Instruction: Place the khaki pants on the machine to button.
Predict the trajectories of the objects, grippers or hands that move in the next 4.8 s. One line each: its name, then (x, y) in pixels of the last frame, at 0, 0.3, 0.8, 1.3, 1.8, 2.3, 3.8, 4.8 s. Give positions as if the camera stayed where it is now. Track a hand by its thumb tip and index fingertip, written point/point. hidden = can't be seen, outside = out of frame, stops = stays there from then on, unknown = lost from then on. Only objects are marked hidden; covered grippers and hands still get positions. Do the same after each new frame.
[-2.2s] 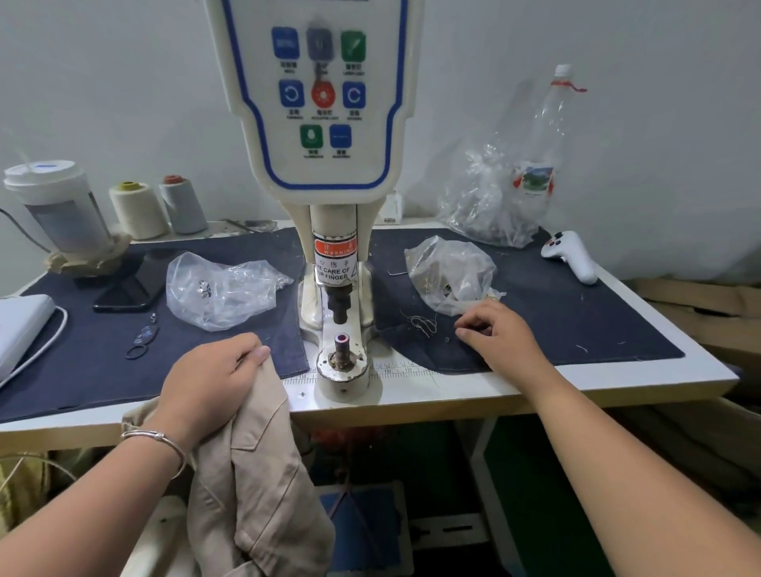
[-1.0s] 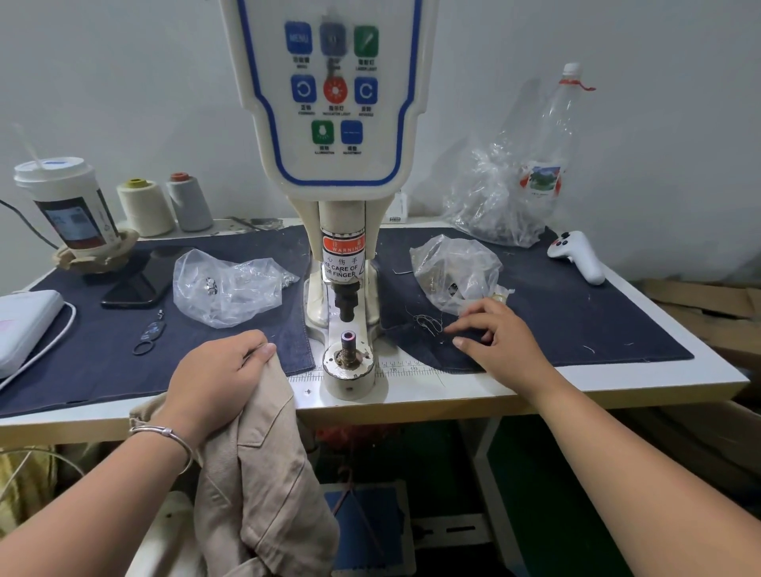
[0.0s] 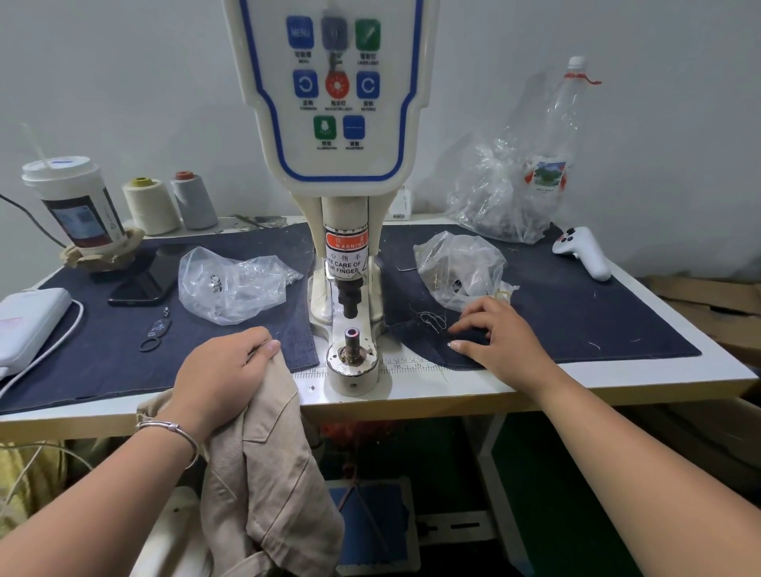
khaki shorts: (269, 476) (270, 477) (270, 473) (271, 477) (283, 510) (359, 564) (357, 456) (359, 441)
small metal rivet: (448, 340) (449, 341) (352, 323) (348, 331) (343, 342) (343, 342) hidden hidden
left hand: (270, 337)/(258, 361) (270, 337)/(260, 361) (270, 335)/(256, 359) (269, 336)/(253, 360) (289, 373)/(292, 396) (320, 350)/(292, 412) (310, 338)/(294, 366) (316, 337)/(311, 352)
right hand: (448, 341)/(447, 333) (449, 339)/(447, 340) (355, 324)/(359, 325) (352, 328)/(353, 327) (355, 376)/(339, 360) (407, 412)/(424, 397) (385, 337)/(395, 354) (396, 336)/(395, 345)

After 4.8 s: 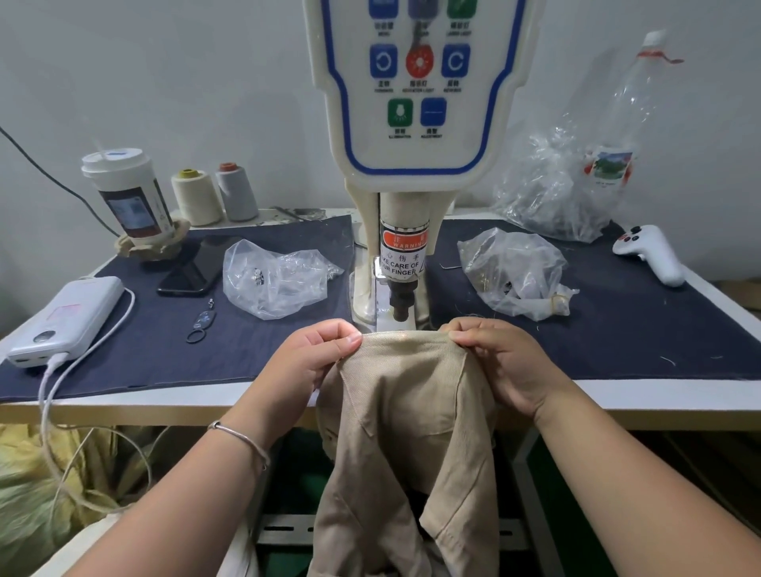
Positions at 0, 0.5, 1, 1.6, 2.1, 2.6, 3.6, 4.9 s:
khaki shorts: (407, 452) (403, 453) (404, 454) (406, 451) (407, 444) (415, 494) outside outside
left hand: (363, 339)/(357, 355) (361, 330)/(358, 352) (367, 337)/(363, 360) (366, 337)/(361, 361) (366, 337)/(359, 362) (364, 365)/(352, 384) outside (95, 472)/outside
right hand: (447, 341)/(445, 351) (447, 336)/(436, 351) (444, 337)/(444, 351) (444, 335)/(452, 351) (448, 340)/(456, 353) (463, 365)/(472, 381) unknown

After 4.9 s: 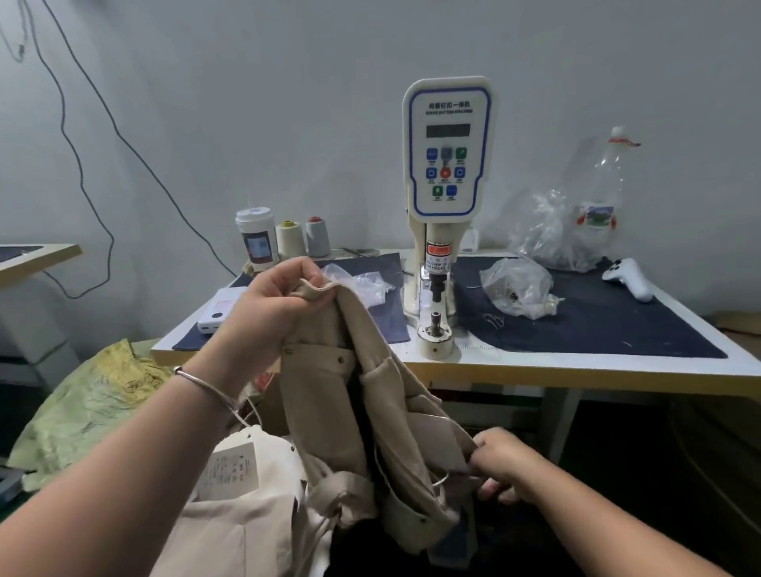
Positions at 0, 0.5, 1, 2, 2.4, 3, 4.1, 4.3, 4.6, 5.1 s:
khaki shorts: (369, 410) (417, 384) (305, 417) outside (174, 535) stops
khaki shorts with arrow sticker: hidden hidden hidden hidden outside outside hidden hidden hidden (476, 402)
left hand: (342, 298)/(321, 293) (286, 344)/(295, 331) outside outside (510, 467)/(492, 480) outside unknown
right hand: (467, 469)/(462, 471) (550, 328)/(536, 321) (344, 248)/(302, 288) (119, 560)/(95, 496) (554, 437)/(542, 393) outside unknown

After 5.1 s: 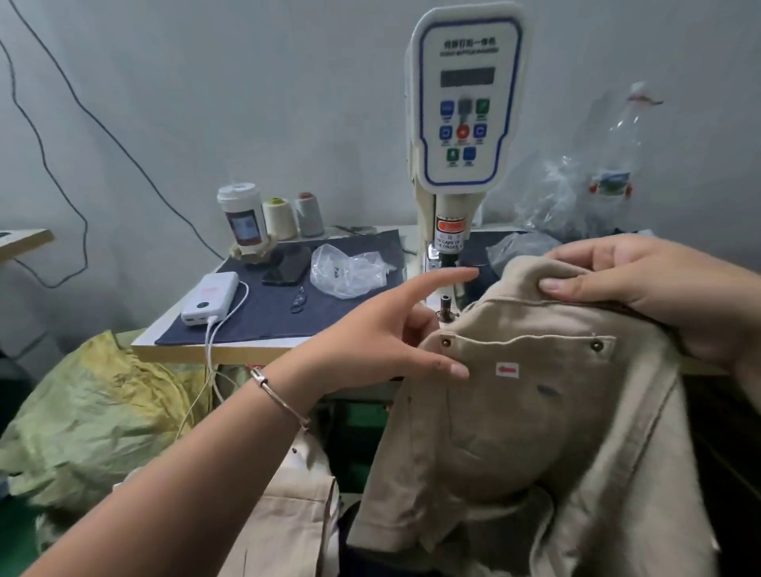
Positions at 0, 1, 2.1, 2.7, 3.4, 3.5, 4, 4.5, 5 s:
khaki shorts with arrow sticker: (535, 428) (546, 395) (376, 339) stops
left hand: (467, 366)/(479, 274) (482, 333)/(453, 338) (365, 278)/(358, 292) stops
right hand: (546, 300)/(511, 294) (471, 256)/(463, 269) (527, 276)/(520, 282) (524, 278)/(526, 279) (528, 277)/(527, 277) (525, 277)/(527, 278) (530, 270)/(529, 275) (495, 269)/(494, 271) (455, 283)/(461, 273)

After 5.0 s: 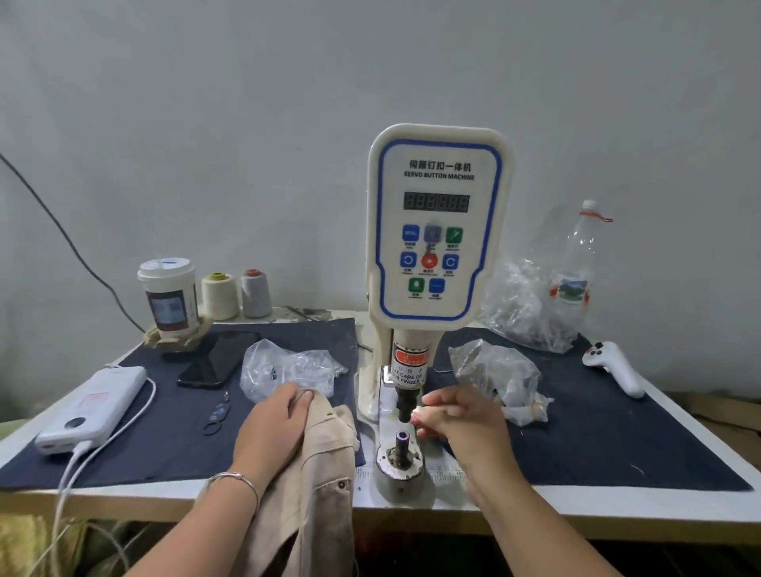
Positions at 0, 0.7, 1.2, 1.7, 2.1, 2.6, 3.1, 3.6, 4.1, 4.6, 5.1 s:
khaki shorts with arrow sticker: (312, 490) (311, 490) (312, 485) (314, 486) (304, 514) (304, 489) (304, 498) (303, 499) (304, 497) (300, 507) (307, 514)
left hand: (306, 390)/(293, 415) (305, 389)/(292, 415) (305, 390)/(292, 416) (306, 391)/(291, 416) (303, 393)/(297, 411) (296, 395)/(298, 398) (297, 401)/(297, 405) (296, 401)/(295, 411) (296, 402)/(294, 411) (296, 408)/(293, 416) (304, 393)/(287, 420)
right hand: (415, 417)/(423, 404) (412, 427)/(411, 417) (417, 421)/(414, 414) (421, 457)/(412, 449) (304, 393)/(295, 393) (284, 369)/(276, 367) (279, 371)/(271, 371) (281, 374)/(267, 376) (283, 371)/(271, 372) (282, 344)/(278, 349) (393, 471)/(394, 478)

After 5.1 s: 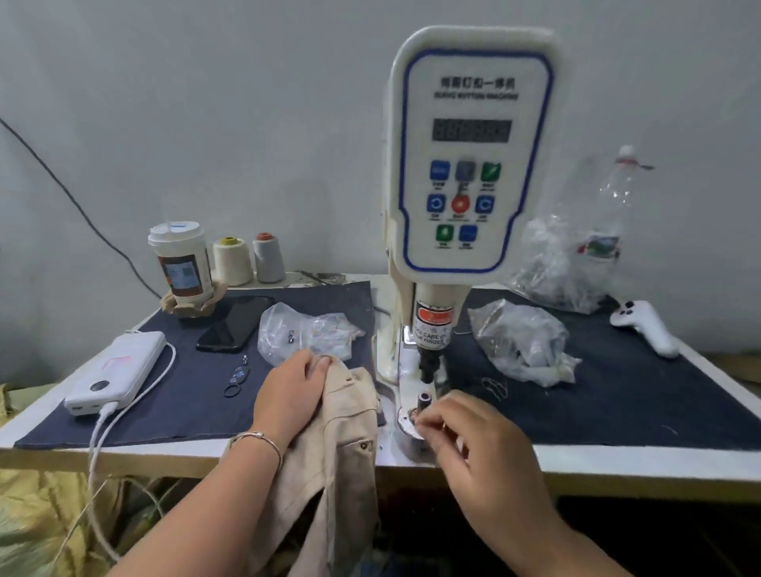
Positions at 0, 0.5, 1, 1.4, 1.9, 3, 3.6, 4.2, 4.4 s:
khaki shorts with arrow sticker: (331, 470) (325, 475) (324, 473) (325, 474) (310, 487) outside (476, 553) (434, 496) (433, 499)
small metal rivet: (415, 419) (431, 391) (427, 388) (426, 390) (427, 396) hidden hidden hidden hidden
left hand: (323, 354)/(307, 381) (323, 355)/(306, 380) (323, 355)/(305, 379) (322, 354)/(306, 377) (337, 365)/(307, 385) (477, 432)/(464, 481) (423, 427)/(401, 455) (397, 390)/(392, 419) (397, 389)/(394, 420)
right hand: (419, 430)/(420, 437) (432, 392)/(437, 392) (423, 390)/(436, 386) (421, 393)/(434, 391) (464, 396)/(467, 401) (569, 505)/(560, 491) (484, 428)/(486, 437) (449, 389)/(451, 403) (448, 396)/(451, 407)

